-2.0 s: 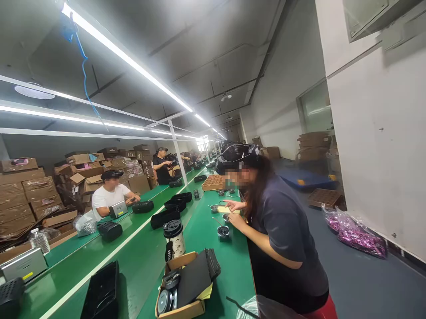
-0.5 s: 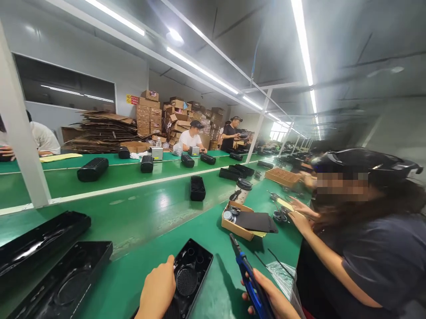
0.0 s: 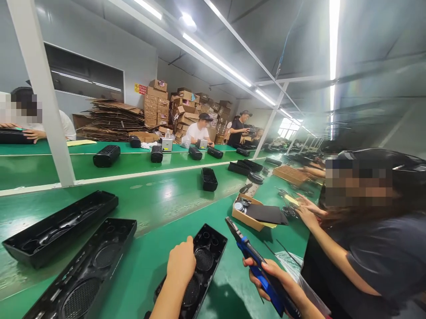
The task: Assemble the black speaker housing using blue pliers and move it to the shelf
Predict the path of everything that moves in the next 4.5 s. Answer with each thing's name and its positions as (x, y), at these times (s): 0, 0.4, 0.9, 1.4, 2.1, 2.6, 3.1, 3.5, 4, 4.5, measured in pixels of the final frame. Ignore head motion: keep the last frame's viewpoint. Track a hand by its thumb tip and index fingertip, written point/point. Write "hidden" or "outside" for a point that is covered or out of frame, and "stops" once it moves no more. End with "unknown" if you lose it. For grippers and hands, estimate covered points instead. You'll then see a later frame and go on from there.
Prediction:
blue-handled pliers: (256, 264) (249, 264) (252, 269) (252, 271) (238, 255) (229, 251) (226, 252) (219, 250) (224, 256) (233, 262)
left hand: (188, 247)/(189, 243) (187, 247)/(190, 244) (188, 248)/(190, 246) (189, 247)/(189, 244) (191, 250)/(190, 250) (192, 248)/(193, 251) (191, 249)/(193, 252) (187, 245)/(190, 247) (189, 246)/(191, 247) (194, 245)/(193, 243)
right hand: (261, 261)/(245, 263) (251, 260)/(236, 265) (254, 267)/(238, 270) (256, 271)/(239, 275) (247, 274)/(245, 271) (235, 270)/(244, 264) (233, 269)/(240, 266) (230, 274)/(235, 267) (235, 283)/(238, 280) (240, 282)/(246, 284)

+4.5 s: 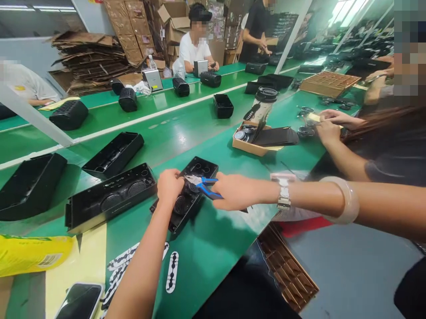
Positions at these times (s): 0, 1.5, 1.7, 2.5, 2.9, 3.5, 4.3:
blue-handled pliers: (210, 188) (196, 192) (196, 197) (196, 204) (196, 203) (194, 199) (193, 192)
left hand: (181, 178)/(181, 177) (170, 196)/(171, 195) (168, 195)/(170, 194) (170, 193)/(170, 191) (168, 194)/(172, 190) stops
right hand: (214, 202)/(222, 202) (198, 211)/(212, 207) (199, 215)/(215, 215) (203, 227)/(217, 225) (196, 228)/(218, 212) (195, 222)/(216, 209) (199, 211)/(211, 205)

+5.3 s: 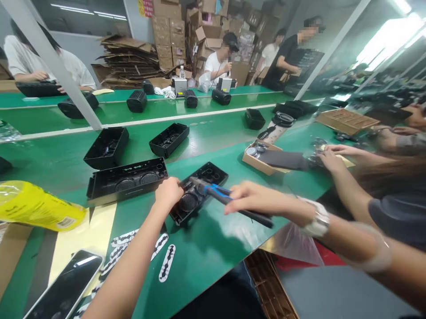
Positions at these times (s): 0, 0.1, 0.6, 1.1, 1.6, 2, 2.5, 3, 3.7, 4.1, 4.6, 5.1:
black speaker housing: (196, 195) (198, 196) (211, 217) (216, 222) (218, 222) (222, 223) (222, 225) (215, 207) (211, 204) stops
blue-handled pliers: (225, 197) (252, 192) (263, 201) (267, 201) stops
left hand: (179, 189)/(182, 186) (183, 193)/(186, 189) (210, 230)/(205, 199) (206, 229)/(209, 200) (211, 227)/(212, 200) (220, 229)/(216, 204) (220, 234)/(218, 205) (209, 216)/(206, 196) (209, 214)/(203, 195) (206, 211)/(204, 195) (204, 213)/(201, 195) (204, 220)/(198, 196)
right hand: (226, 208)/(243, 214) (249, 200)/(253, 206) (255, 207)/(257, 209) (212, 222)/(212, 210) (218, 226)/(215, 219) (222, 232)/(219, 234) (240, 210)/(232, 213) (218, 209)/(216, 204) (221, 198)/(218, 210) (212, 206)/(211, 201) (213, 199)/(212, 197) (212, 195)/(211, 197)

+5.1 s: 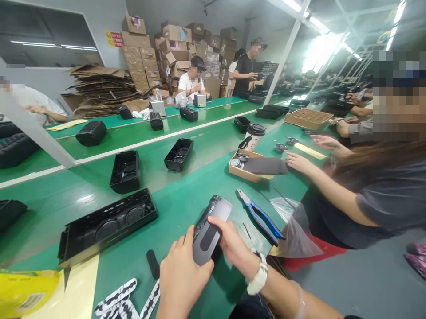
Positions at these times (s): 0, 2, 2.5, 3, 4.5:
black speaker housing: (208, 232) (151, 138) (132, 161) (114, 183) (114, 183)
black speaker housing: (109, 227) (109, 227) (109, 227) (109, 227) (133, 228)
black-and-white oval adhesive strip: hidden hidden hidden outside (217, 276)
left hand: (201, 258)/(192, 229) (138, 140)/(143, 141) unknown

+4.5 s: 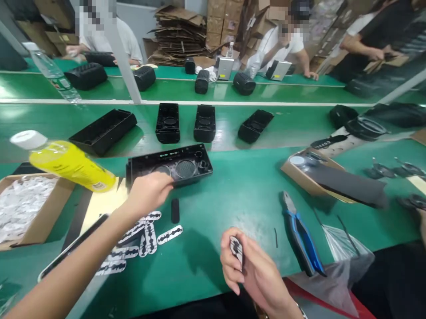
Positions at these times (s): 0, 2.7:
black speaker housing: (170, 168) (209, 216)
black-and-white oval adhesive strip: (236, 252) (254, 235)
right hand: (241, 231)/(223, 247) (244, 214)/(242, 248)

